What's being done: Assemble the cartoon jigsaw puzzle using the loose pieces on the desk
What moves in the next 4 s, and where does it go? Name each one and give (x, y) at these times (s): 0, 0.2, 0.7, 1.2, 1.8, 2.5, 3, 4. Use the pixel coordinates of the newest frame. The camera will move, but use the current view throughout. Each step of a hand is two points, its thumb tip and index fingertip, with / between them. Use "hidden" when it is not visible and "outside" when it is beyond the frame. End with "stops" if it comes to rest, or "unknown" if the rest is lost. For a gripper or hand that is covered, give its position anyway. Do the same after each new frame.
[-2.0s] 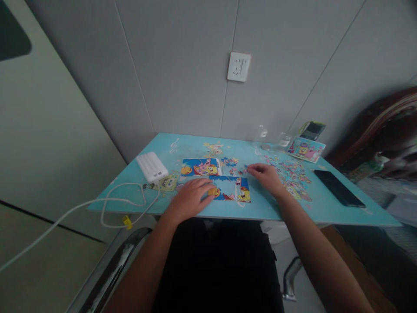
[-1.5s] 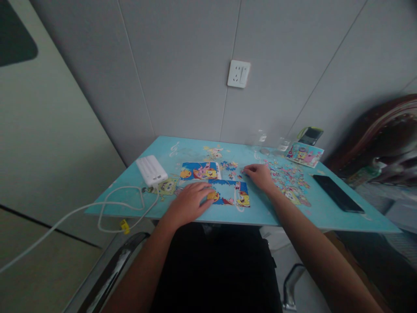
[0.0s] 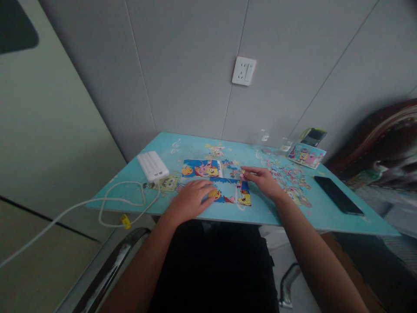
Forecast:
small pink and yellow jigsaw piece: (242, 171) (241, 174) (240, 174) (240, 178) (240, 179) (240, 180) (240, 178) hidden
right hand: (244, 174)/(240, 168) (243, 175)/(239, 173) (243, 176)/(239, 173) (242, 181)/(238, 180) (243, 183)/(238, 178) (242, 181)/(239, 180) (243, 181)/(239, 180) (271, 147)/(270, 140)

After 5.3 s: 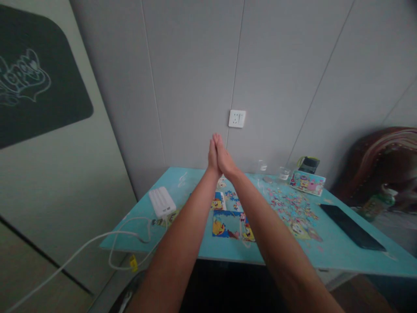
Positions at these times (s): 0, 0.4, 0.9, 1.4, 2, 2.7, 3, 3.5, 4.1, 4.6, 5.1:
small pink and yellow jigsaw piece: hidden hidden hidden hidden (250, 200) (245, 209) stops
left hand: (228, 142)/(226, 137) (192, 166)/(207, 152) (188, 178)/(203, 161) (181, 186)/(195, 167) (222, 225)/(223, 218) stops
right hand: (220, 149)/(220, 144) (257, 165)/(235, 154) (258, 166)/(237, 159) (265, 171)/(243, 161) (252, 203)/(249, 202) (247, 212)/(246, 212) (247, 212)/(246, 212) (247, 213)/(243, 211) (247, 209)/(245, 212) (245, 213)/(243, 215) (247, 213)/(243, 212)

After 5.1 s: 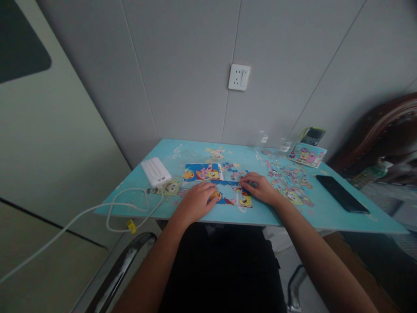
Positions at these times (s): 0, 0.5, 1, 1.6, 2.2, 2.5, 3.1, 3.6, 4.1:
small pink and yellow jigsaw piece: (240, 183) (236, 189) (239, 189) (247, 186) (241, 193) (242, 192) (242, 196) stops
right hand: (243, 185)/(240, 184) (238, 194)/(237, 191) (242, 192)/(239, 190) (250, 188)/(245, 188) (244, 202)/(240, 195) (246, 195)/(242, 194) (245, 197)/(243, 196) (245, 200)/(241, 197) (245, 201)/(243, 199)

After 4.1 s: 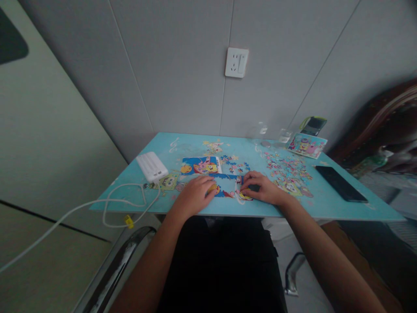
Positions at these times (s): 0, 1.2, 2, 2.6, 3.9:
small pink and yellow jigsaw piece: (240, 190) (239, 195) (250, 176) (247, 159) (247, 160)
right hand: (243, 193)/(241, 192) (242, 196)/(239, 192) (252, 173)/(251, 173) (247, 159)/(245, 158) (215, 169)/(215, 169)

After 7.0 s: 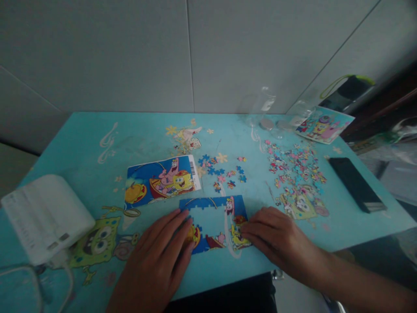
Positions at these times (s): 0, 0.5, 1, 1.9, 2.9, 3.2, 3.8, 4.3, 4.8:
small yellow jigsaw piece: (240, 229) (237, 232) (236, 232) (234, 236) (235, 232) stops
right hand: (250, 236)/(241, 234) (250, 240)/(242, 236) (248, 242)/(240, 237) (241, 248)/(237, 239) (294, 145)/(295, 142) (294, 143)/(297, 143) (294, 145)/(298, 146) (298, 144)/(297, 144) (293, 148)/(290, 147)

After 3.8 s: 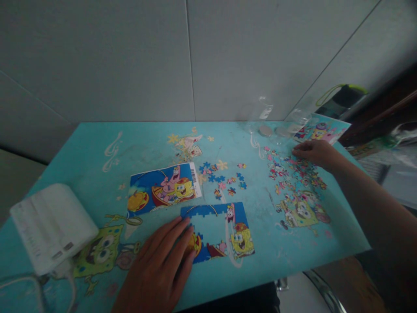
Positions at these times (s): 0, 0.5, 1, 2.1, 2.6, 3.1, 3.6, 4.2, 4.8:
small multicolored jigsaw piece: hidden (293, 151) (291, 151) (238, 205) (240, 219) (232, 224) (230, 222) (229, 224) (233, 191)
right hand: (293, 151)/(297, 151) (297, 150)/(296, 150) (292, 154)/(289, 153) (242, 206)/(231, 203) (242, 219)/(240, 223) (236, 225)/(231, 227) (235, 225)/(234, 227) (238, 232)/(231, 230) (241, 198)/(235, 193)

